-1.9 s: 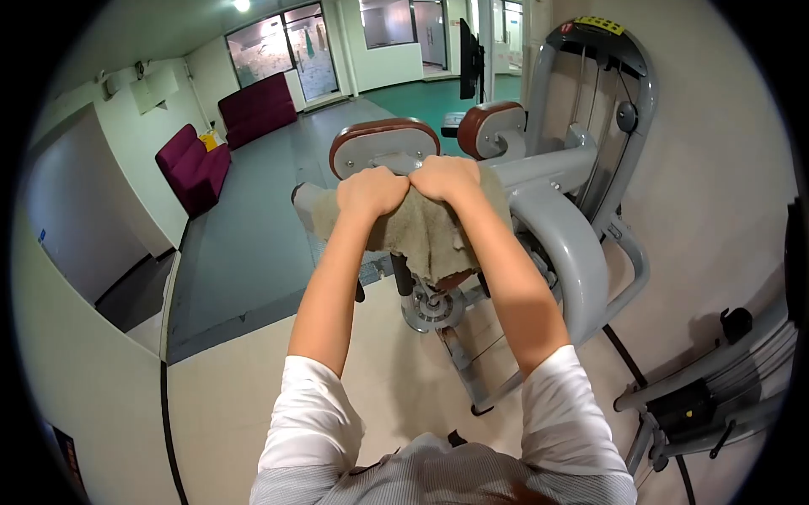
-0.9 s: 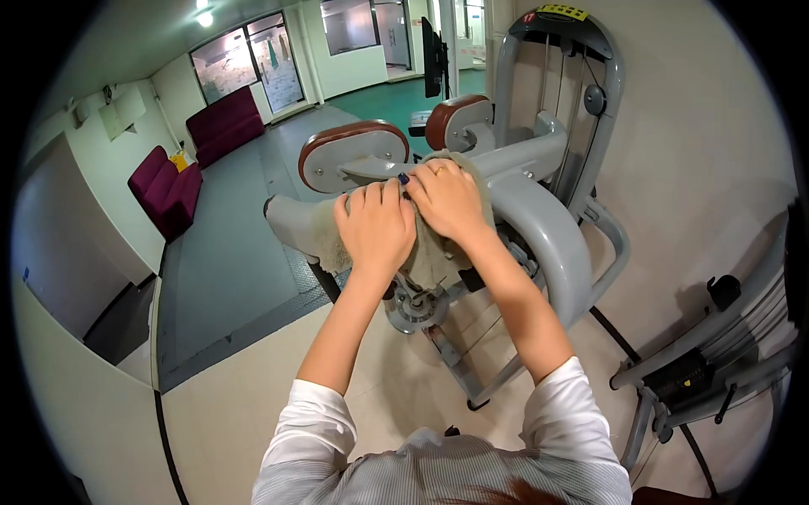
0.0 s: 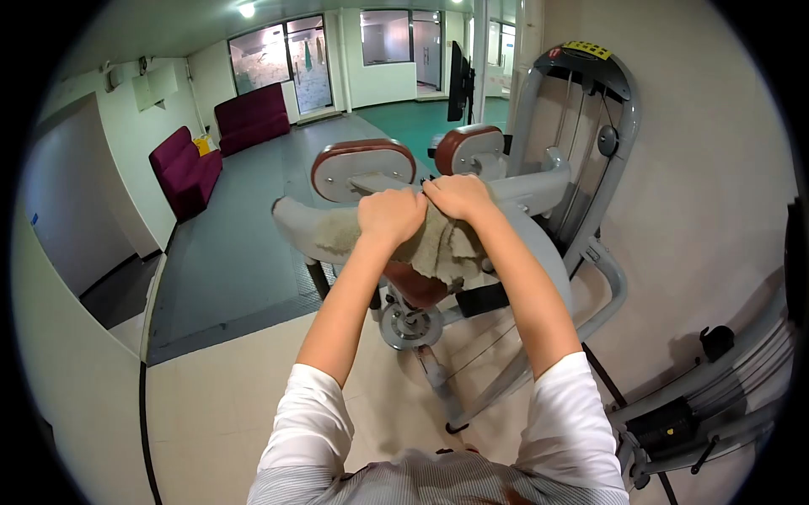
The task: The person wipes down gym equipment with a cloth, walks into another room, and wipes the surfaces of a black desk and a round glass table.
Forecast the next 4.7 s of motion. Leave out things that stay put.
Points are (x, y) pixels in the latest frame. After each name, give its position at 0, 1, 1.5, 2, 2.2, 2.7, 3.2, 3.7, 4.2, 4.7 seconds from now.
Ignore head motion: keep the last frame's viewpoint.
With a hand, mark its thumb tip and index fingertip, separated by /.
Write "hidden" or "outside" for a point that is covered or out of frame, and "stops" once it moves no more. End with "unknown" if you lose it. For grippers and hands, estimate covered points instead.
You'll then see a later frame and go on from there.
grey-green cleaning cloth: (423, 237) (493, 214) (499, 202) (505, 212) (509, 217) (514, 222) (497, 221) (496, 213) (498, 209) (515, 216)
left hand: (419, 198)/(405, 210) (494, 174)/(478, 186) (490, 160)/(471, 154) (507, 182)/(481, 185) (514, 192)/(485, 178) (519, 196)/(489, 174) (482, 173)/(458, 181) (473, 152)/(455, 151) (492, 173)/(475, 151) (518, 208)/(495, 177)
right hand: (428, 186)/(437, 196) (506, 167)/(503, 173) (503, 158)/(501, 163) (519, 176)/(514, 174) (523, 183)/(520, 172) (516, 190)/(519, 169) (495, 171)/(497, 175) (488, 152)/(489, 154) (501, 176)/(495, 164) (520, 202)/(520, 177)

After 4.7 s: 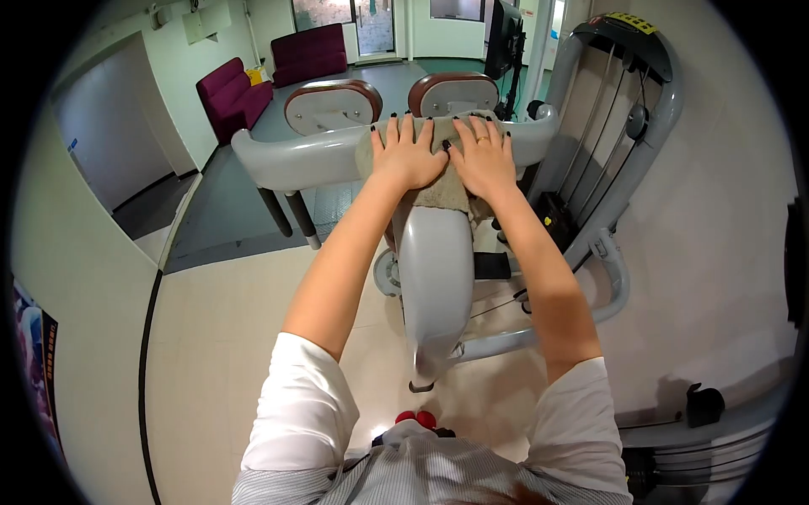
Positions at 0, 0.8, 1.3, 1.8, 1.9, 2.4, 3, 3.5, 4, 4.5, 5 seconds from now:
grey-green cleaning cloth: (444, 164) (446, 148) (470, 156) (520, 165) (530, 162) (520, 152) (524, 147) (548, 148) (556, 142) (536, 144) (549, 142)
left hand: (442, 153)/(426, 119) (435, 111)/(418, 120) (451, 118)/(430, 115) (510, 153)/(500, 124) (521, 147)/(515, 120) (512, 115)/(494, 123) (507, 93)/(491, 70) (544, 153)/(536, 127) (553, 127)/(544, 110) (528, 111)/(507, 106) (555, 157)/(551, 132)
right hand: (452, 149)/(460, 122) (454, 107)/(460, 112) (474, 119)/(478, 129) (522, 152)/(522, 127) (532, 146)/(533, 123) (523, 116)/(522, 123) (516, 96)/(510, 80) (548, 140)/(547, 114) (550, 118)/(545, 108) (538, 107)/(527, 108) (551, 148)/(553, 125)

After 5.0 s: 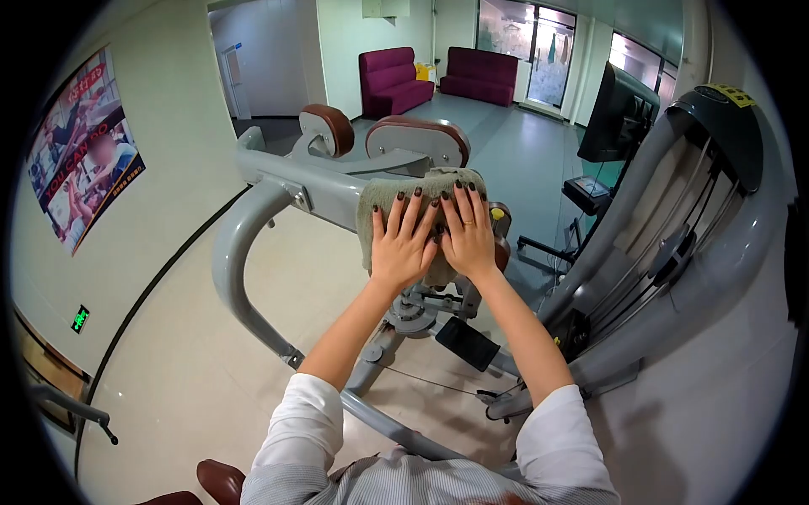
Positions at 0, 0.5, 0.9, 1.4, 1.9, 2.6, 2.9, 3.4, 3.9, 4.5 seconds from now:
grey-green cleaning cloth: (427, 217) (432, 220) (438, 226) (403, 217) (367, 214) (377, 240) (365, 227) (341, 218) (278, 206) (234, 255)
left hand: (432, 240)/(430, 204) (433, 210)/(431, 176) (438, 188)/(433, 180) (399, 237)/(400, 209) (362, 237)/(351, 207) (373, 263)/(375, 237) (361, 235)/(362, 210) (318, 186)/(323, 184) (258, 197)/(259, 192) (205, 240)/(212, 241)
right hand: (445, 229)/(445, 197) (451, 191)/(448, 172) (450, 160)/(454, 170) (405, 234)/(411, 199) (367, 228)/(357, 200) (386, 255)/(394, 232) (376, 234)/(386, 214) (340, 175)/(351, 181) (270, 190)/(270, 180) (201, 256)/(209, 246)

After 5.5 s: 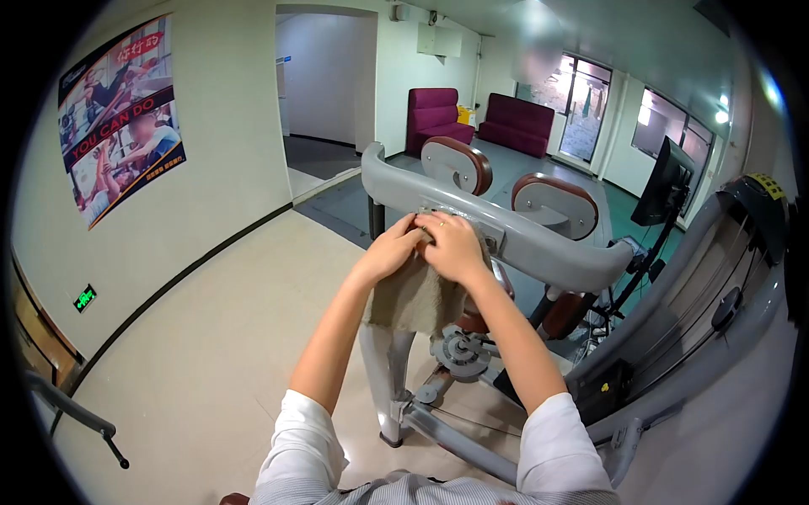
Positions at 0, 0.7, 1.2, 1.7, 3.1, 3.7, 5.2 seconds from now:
grey-green cleaning cloth: (420, 284) (423, 286) (412, 293) (424, 279) (425, 278) (419, 289) (387, 342)
left hand: (417, 232)/(411, 212) (428, 257)/(429, 234) (408, 283)/(412, 256) (424, 215)/(430, 212) (434, 226)/(422, 218) (426, 241)/(424, 246) (382, 341)/(381, 320)
right hand: (420, 242)/(420, 221) (430, 260)/(446, 233) (408, 290)/(424, 260) (424, 229)/(429, 217) (440, 227)/(488, 233) (436, 250)/(451, 272) (385, 348)/(423, 339)

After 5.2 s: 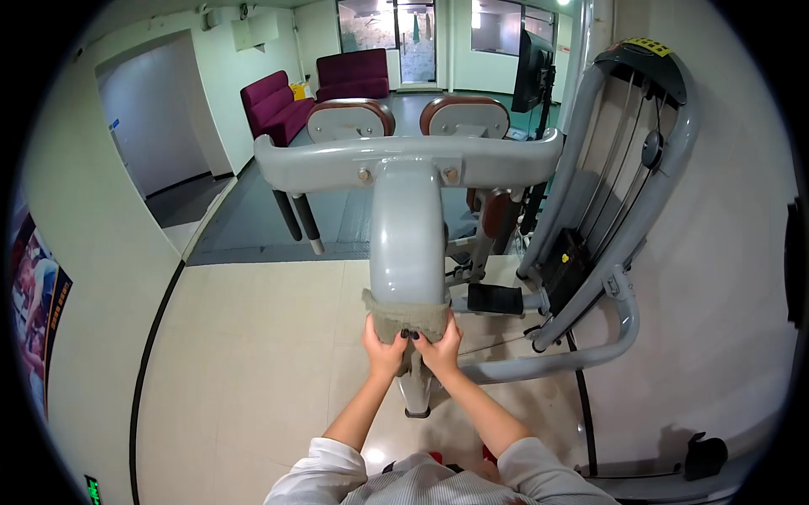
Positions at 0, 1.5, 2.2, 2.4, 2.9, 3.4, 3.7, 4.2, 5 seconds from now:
grey-green cleaning cloth: (407, 324) (409, 237) (408, 270) (409, 277) (407, 296) (408, 325) (410, 333) (407, 287) (411, 235)
left hand: (404, 326)/(384, 308) (401, 184)/(385, 192) (397, 230)/(385, 217) (397, 246)/(384, 232) (399, 285)/(383, 264) (403, 318)/(385, 299) (403, 326)/(386, 307) (400, 250)/(377, 244) (400, 171)/(385, 180)
right hand: (411, 331)/(436, 299) (416, 183)/(427, 193) (414, 233)/(424, 228) (414, 248)/(423, 242) (414, 286)/(426, 273) (415, 319)/(428, 300) (415, 325)/(427, 311) (415, 246)/(432, 243) (414, 173)/(432, 182)

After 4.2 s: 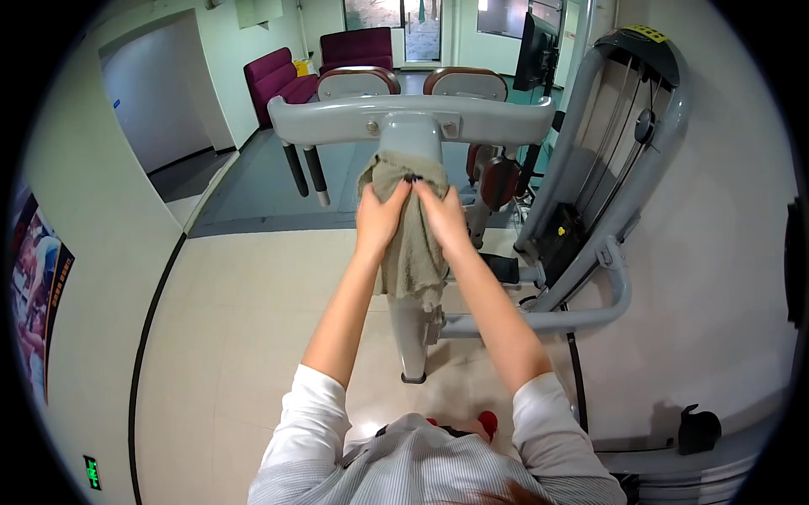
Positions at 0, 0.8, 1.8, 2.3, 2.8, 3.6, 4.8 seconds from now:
grey-green cleaning cloth: (408, 221) (413, 180) (408, 232) (408, 255) (408, 291) (408, 317) (410, 269)
left hand: (404, 183)/(382, 183) (405, 123)/(391, 132) (402, 216)/(394, 205) (402, 250)/(391, 234) (401, 286)/(391, 269) (406, 311)/(399, 297) (410, 257)/(395, 241)
right hand: (417, 182)/(432, 185) (418, 125)/(433, 136) (414, 222)/(430, 207) (411, 256)/(429, 236) (407, 290)/(429, 264) (412, 316)/(431, 286) (414, 268)/(436, 242)

